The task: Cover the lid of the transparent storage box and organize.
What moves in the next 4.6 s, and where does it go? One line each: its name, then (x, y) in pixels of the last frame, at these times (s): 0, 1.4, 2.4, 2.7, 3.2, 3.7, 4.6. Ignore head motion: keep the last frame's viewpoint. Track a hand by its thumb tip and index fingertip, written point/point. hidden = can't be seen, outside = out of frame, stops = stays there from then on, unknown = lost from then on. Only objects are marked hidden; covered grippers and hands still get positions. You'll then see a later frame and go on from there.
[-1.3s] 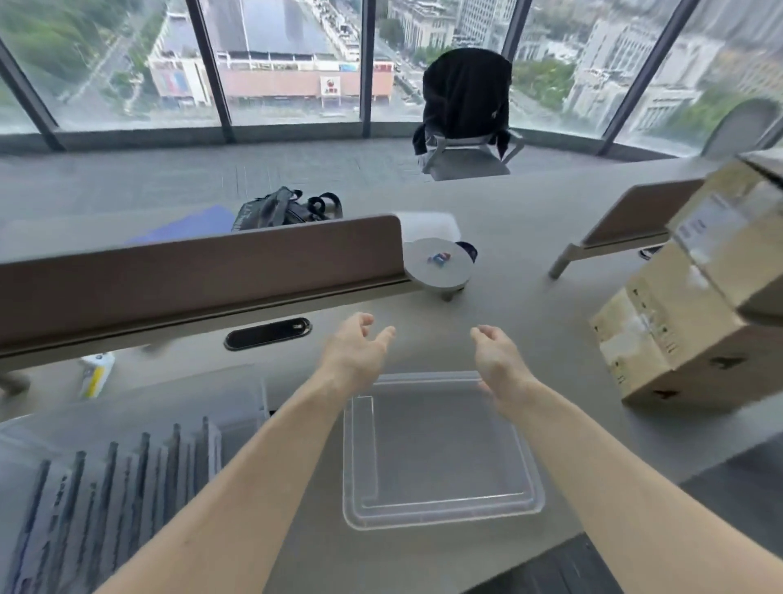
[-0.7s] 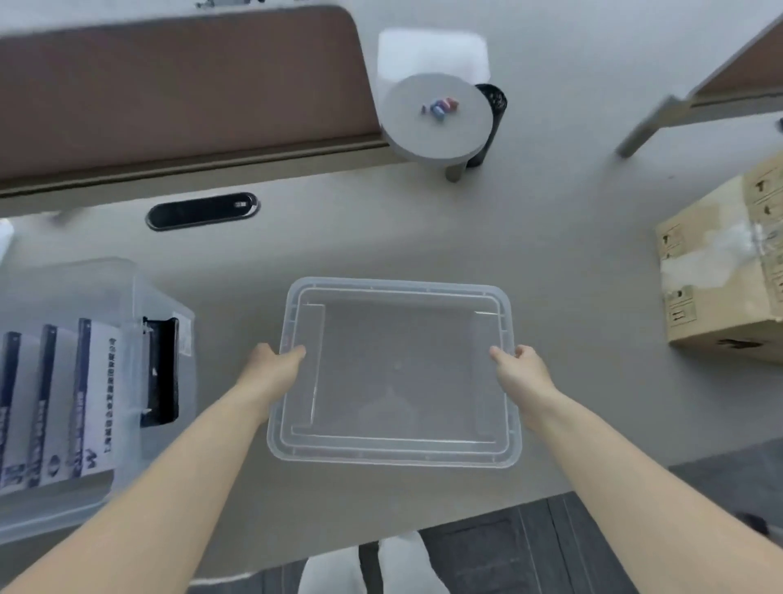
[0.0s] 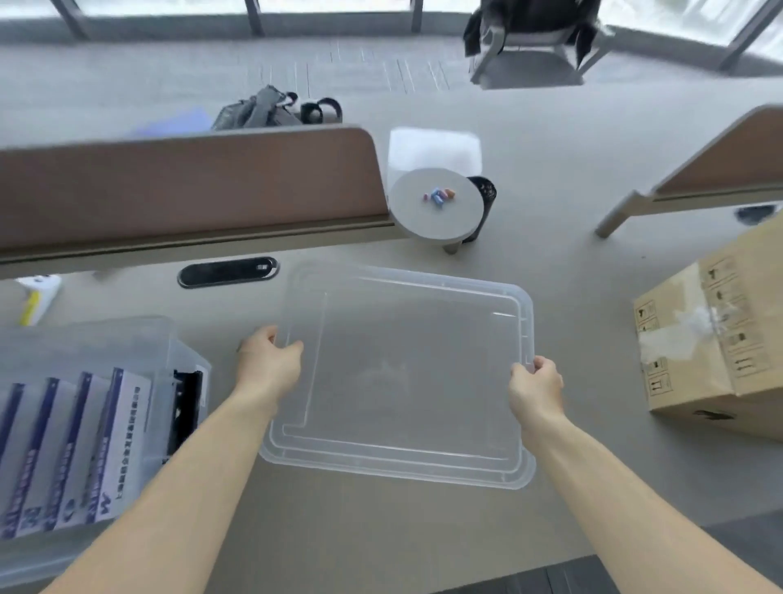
transparent plastic storage box lid: (403, 374) outside outside outside outside (1, 452) outside
left hand: (295, 343)/(293, 339) outside outside outside outside outside outside
right hand: (517, 366)/(531, 358) outside (133, 408)/(150, 363) (136, 403)/(155, 358) (141, 411)/(158, 367) (125, 407)/(211, 395) (95, 421)/(156, 377)

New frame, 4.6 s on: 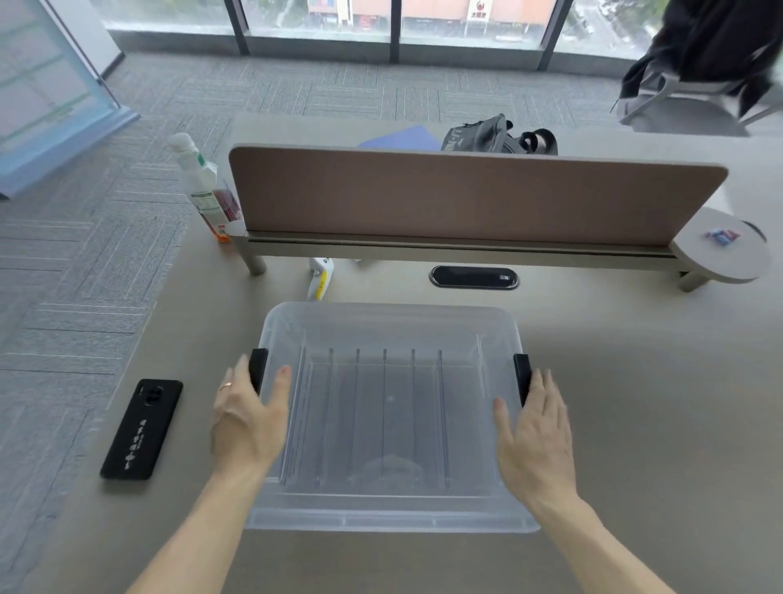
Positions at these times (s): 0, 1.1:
left hand: (280, 371)/(258, 364) (382, 374)/(362, 326)
right hand: (501, 399)/(537, 369) (391, 386)/(410, 349)

